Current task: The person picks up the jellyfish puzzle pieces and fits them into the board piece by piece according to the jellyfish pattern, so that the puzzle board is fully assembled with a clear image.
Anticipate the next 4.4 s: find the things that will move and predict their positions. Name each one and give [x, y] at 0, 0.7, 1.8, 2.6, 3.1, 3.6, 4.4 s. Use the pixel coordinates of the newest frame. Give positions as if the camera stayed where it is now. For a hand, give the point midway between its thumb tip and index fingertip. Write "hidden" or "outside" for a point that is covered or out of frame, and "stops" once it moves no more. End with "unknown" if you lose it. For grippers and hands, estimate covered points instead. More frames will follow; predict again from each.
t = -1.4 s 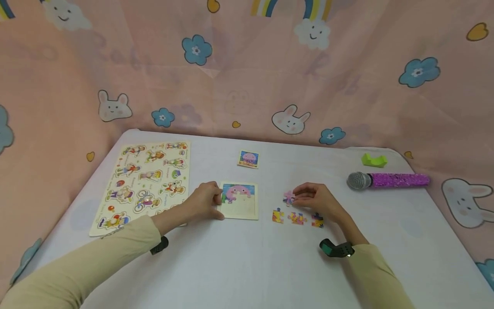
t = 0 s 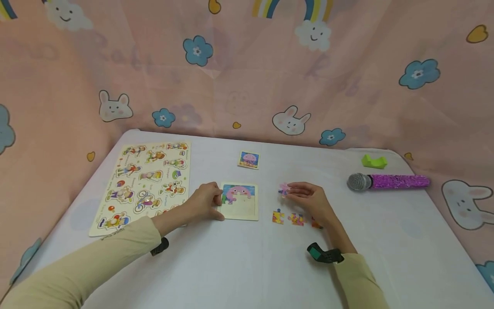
pink jigsaw piece: [284, 190] [260, 193] [242, 199] [239, 200] stops
right hand: [294, 190] [271, 192] [253, 198] [248, 198] [248, 198] [246, 199] [288, 188]

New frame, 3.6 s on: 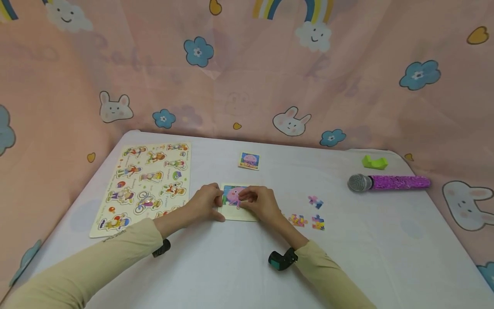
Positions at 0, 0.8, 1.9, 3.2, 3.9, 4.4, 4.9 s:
right hand: [246, 199] [289, 189] [329, 199] [326, 198] stops

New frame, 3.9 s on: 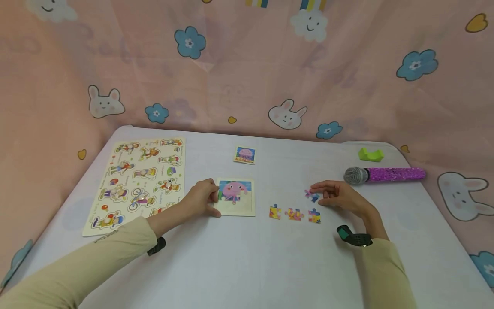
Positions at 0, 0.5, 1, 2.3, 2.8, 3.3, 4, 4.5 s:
pink and blue jigsaw piece: [313, 196] [312, 195] [314, 196] [313, 198] [306, 192] [294, 191] [274, 189] [261, 189]
right hand: [321, 195] [320, 193] [321, 194] [323, 194] [319, 189] [307, 188] [288, 186] [274, 186]

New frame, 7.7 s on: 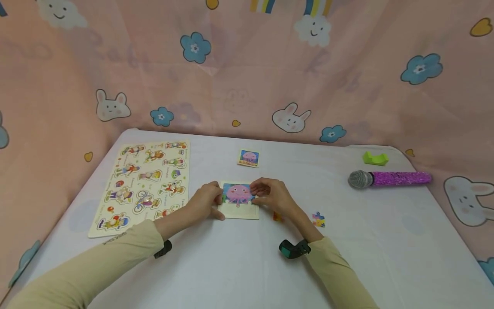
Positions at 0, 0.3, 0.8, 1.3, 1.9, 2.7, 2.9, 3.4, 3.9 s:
yellow jigsaw piece with blue tab: [278, 216] [278, 216] [278, 216] [278, 216] [278, 216] [270, 211] [267, 208] [267, 206] [254, 206]
right hand: [258, 194] [256, 195] [258, 193] [281, 190] [291, 214] [282, 208] [278, 208] [278, 207] [266, 207]

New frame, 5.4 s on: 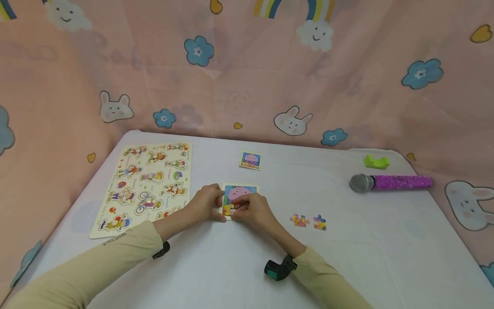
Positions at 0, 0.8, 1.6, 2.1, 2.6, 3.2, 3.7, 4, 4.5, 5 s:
orange and pink jigsaw piece: [299, 221] [299, 221] [299, 221] [299, 221] [299, 220] [286, 209] [269, 209] [257, 211] [241, 211] [239, 211]
right hand: [240, 209] [236, 205] [283, 207] [310, 216] [308, 217] [298, 208] [282, 207] [269, 207] [253, 207] [249, 208]

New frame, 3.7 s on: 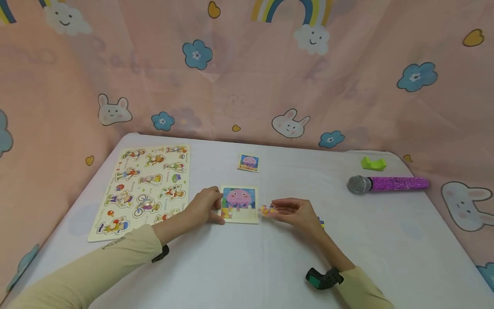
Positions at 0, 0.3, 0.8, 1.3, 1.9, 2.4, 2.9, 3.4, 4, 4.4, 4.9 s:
orange and pink jigsaw piece: [268, 210] [256, 212] [240, 212] stops
right hand: [280, 208] [268, 208] [252, 209] [248, 209] [248, 210] [246, 208] [268, 202] [307, 207] [327, 222] [328, 222] [324, 220]

